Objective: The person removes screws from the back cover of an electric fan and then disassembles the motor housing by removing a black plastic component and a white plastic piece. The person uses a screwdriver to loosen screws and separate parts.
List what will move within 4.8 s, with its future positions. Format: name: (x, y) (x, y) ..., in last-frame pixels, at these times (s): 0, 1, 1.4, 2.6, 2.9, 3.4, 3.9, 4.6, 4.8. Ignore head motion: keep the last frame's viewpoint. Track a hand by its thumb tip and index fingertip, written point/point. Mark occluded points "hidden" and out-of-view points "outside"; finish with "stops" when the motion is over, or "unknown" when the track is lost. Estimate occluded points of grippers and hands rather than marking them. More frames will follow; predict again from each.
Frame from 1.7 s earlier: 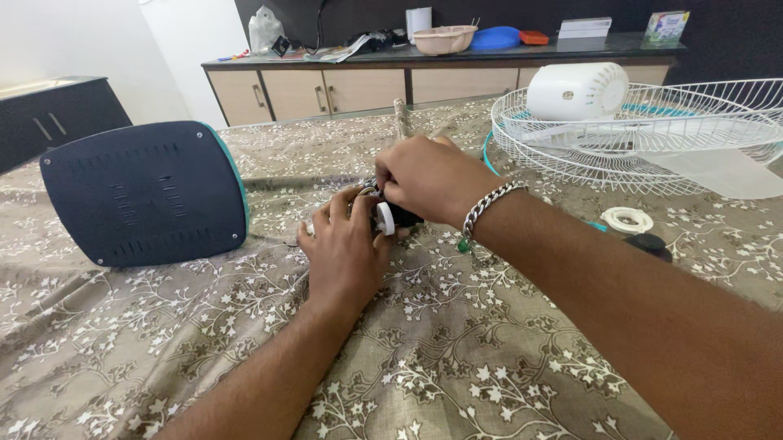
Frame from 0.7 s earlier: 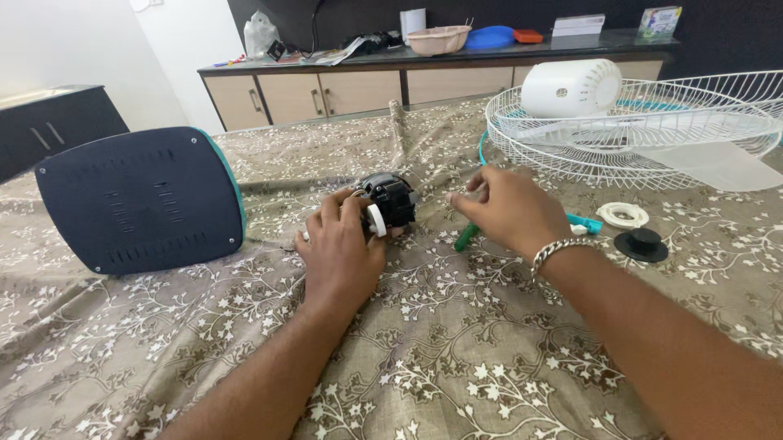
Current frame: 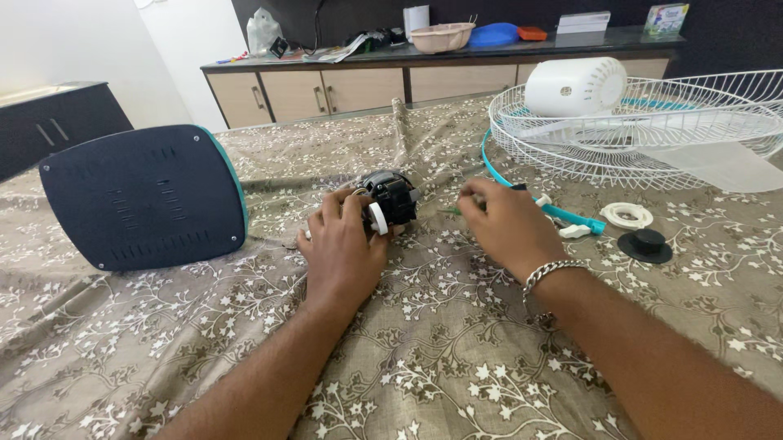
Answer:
green screwdriver: (455, 210) (397, 172) (410, 170) (400, 187) (400, 182) (398, 182) (395, 184) (390, 186) (389, 187)
right hand: (464, 200)/(464, 197) (387, 186)/(395, 163) (397, 177)/(408, 155) (391, 196)/(398, 173) (393, 191)/(396, 168) (391, 191)/(385, 154) (374, 189)/(353, 149) (373, 186)/(351, 145) (371, 198)/(365, 152)

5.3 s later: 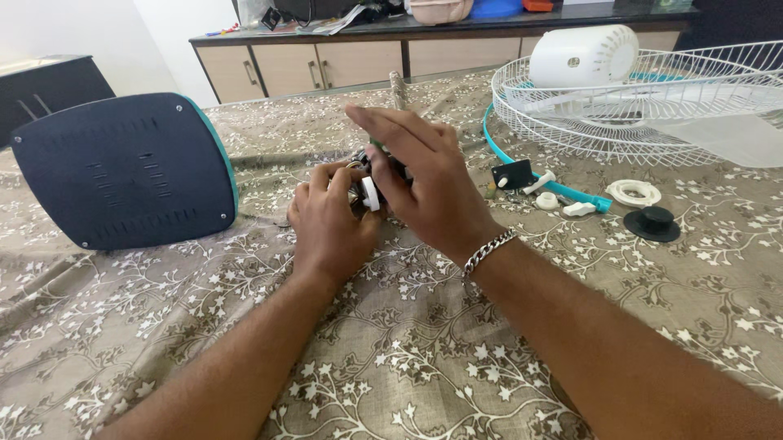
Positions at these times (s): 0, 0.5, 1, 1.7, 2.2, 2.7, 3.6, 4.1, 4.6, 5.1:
green screwdriver: (377, 145) (359, 137) (361, 151) (388, 169) (396, 148) (393, 152) (389, 150) hidden hidden hidden
left hand: (371, 215)/(358, 176) (361, 197)/(346, 161) (360, 205)/(342, 169) (358, 210)/(345, 170) (358, 214)/(349, 171) (357, 214)/(352, 173) (366, 209)/(350, 173) (361, 212)/(344, 171) (358, 210)/(349, 171) (371, 208)/(350, 172)
right hand: (372, 156)/(351, 110) (358, 152)/(331, 115) (378, 161)/(356, 118) (370, 177)/(370, 165) (384, 161)/(394, 136) (379, 167)/(389, 142) (378, 166)/(383, 122) (362, 166)/(343, 122) stops

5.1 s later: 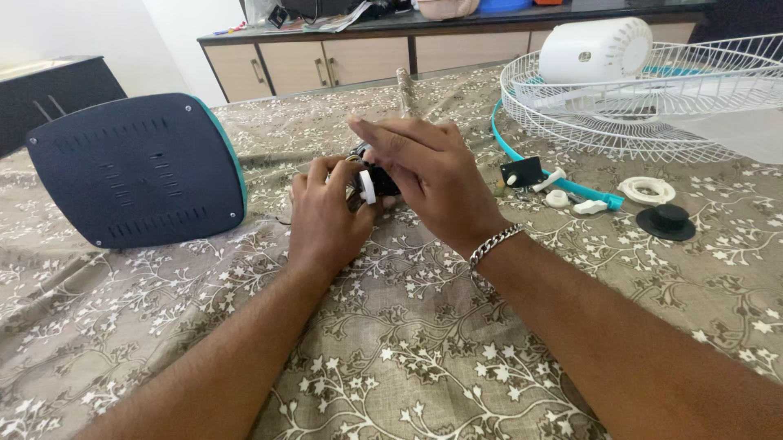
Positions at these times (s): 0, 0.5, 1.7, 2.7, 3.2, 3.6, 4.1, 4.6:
right hand: (375, 162)/(351, 119) (371, 173)/(362, 122) (385, 166)/(359, 118) (379, 165)/(358, 119) (383, 161)/(370, 137) (376, 162)/(375, 140) (378, 164)/(356, 135) (380, 167)/(384, 149)

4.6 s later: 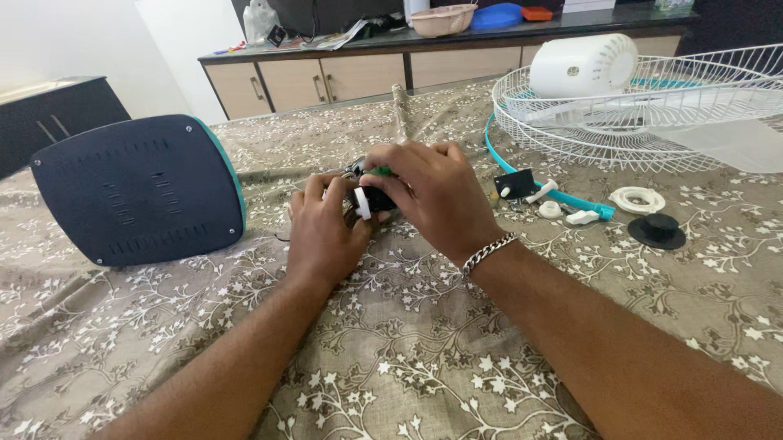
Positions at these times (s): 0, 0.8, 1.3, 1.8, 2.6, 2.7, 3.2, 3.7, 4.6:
fan motor with black gearbox: (373, 194) (376, 185) (368, 182) (366, 181) (369, 182) (371, 182) (374, 192) (363, 191) (358, 187)
green screwdriver: (380, 171) (451, 169) (444, 201) (457, 213) stops
black plastic cover plate: (514, 185) (514, 185) (514, 185) (504, 185) (479, 157) (467, 160) (438, 168) (418, 196) (419, 206)
white plastic shaft: (504, 192) hidden hidden (502, 191) (472, 160) (460, 163) (431, 167) (380, 237) (376, 273)
left hand: (362, 222)/(350, 185) (370, 221)/(351, 186) (364, 212)/(336, 179) (365, 214)/(337, 175) (368, 212)/(341, 175) (369, 216)/(343, 179) (386, 232)/(350, 181) (352, 217)/(330, 182) (381, 292)/(379, 266)
right hand: (372, 184)/(376, 167) (443, 173)/(453, 171) (425, 205)/(445, 200) (498, 170)/(505, 159) (476, 153)/(493, 156) (466, 154)/(479, 161) (442, 156)/(436, 166) (417, 190)/(417, 192) (411, 205)/(411, 193)

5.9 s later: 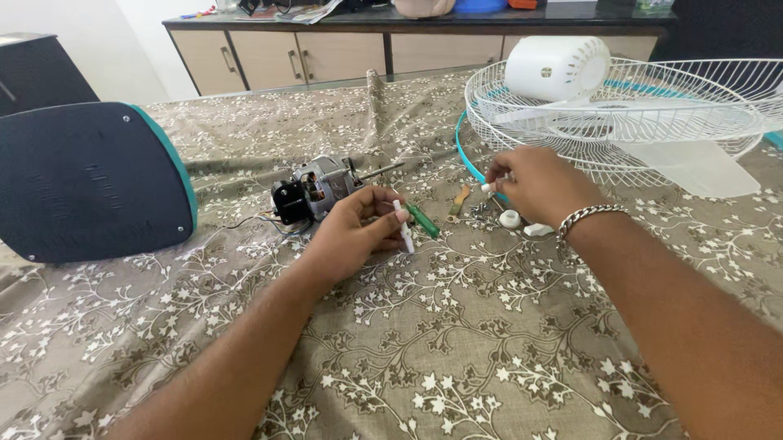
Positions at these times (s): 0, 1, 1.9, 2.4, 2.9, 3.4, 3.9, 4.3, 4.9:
white plastic shaft: (404, 226) (401, 221) (398, 211) (379, 209) (384, 222) (386, 226) (361, 211) (395, 215) (401, 225)
small white gear: (509, 219) (509, 219) (497, 196) (420, 214) (415, 226) (415, 228) (414, 228) (427, 209) (414, 223)
left hand: (400, 216)/(403, 204) (391, 208)/(397, 198) (381, 204)/(386, 194) (366, 209)/(359, 202) (381, 227)/(374, 207) (388, 233)/(374, 217) (362, 210)/(353, 192) (387, 230)/(383, 198) (397, 242)/(370, 189)
right hand: (490, 188)/(495, 182) (506, 167)/(499, 169) (486, 215)/(502, 193) (416, 237)/(420, 206) (415, 248)/(410, 212) (412, 250)/(415, 216) (412, 249)/(409, 220) (422, 229)/(421, 194) (416, 237)/(405, 208)

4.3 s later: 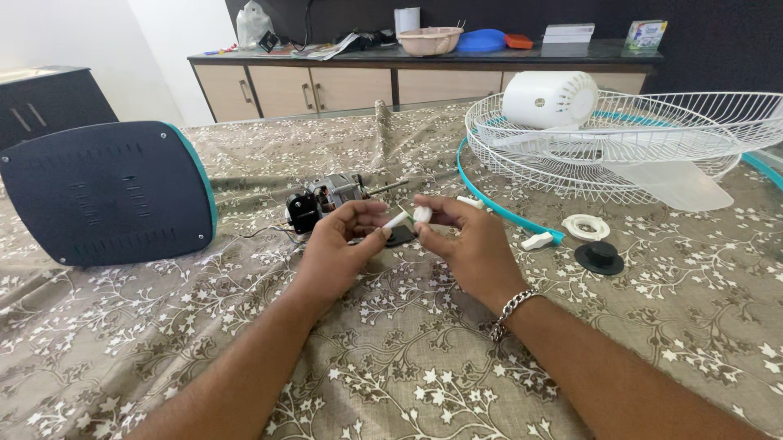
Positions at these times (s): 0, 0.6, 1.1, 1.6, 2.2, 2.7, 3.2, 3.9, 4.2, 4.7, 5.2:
white plastic shaft: (394, 221) (399, 230) (408, 210) (400, 219) (394, 225) (384, 226) (350, 218) (316, 220) (322, 218) (340, 224) (350, 235)
small white gear: (422, 214) (411, 225) (400, 220) (398, 223) (394, 225) (389, 228) (356, 220) (315, 219) (313, 218) (340, 228) (351, 230)
left hand: (387, 234)/(384, 207) (396, 243)/(373, 198) (390, 234)/(363, 191) (391, 234)/(391, 206) (368, 212)/(387, 218) (297, 205)/(284, 187) (314, 232)/(296, 208) (314, 233)/(302, 200) (306, 233)/(303, 203) (302, 231)/(298, 181) (355, 264)/(349, 223)
right hand: (417, 231)/(417, 201) (412, 237)/(403, 213) (408, 235)/(401, 211) (415, 240)/(399, 214) (408, 235)/(403, 219) (400, 241)/(401, 228) (360, 230)/(371, 229) (315, 223)/(331, 225) (314, 224)/(323, 218) (344, 203)/(330, 221) (355, 205)/(349, 219)

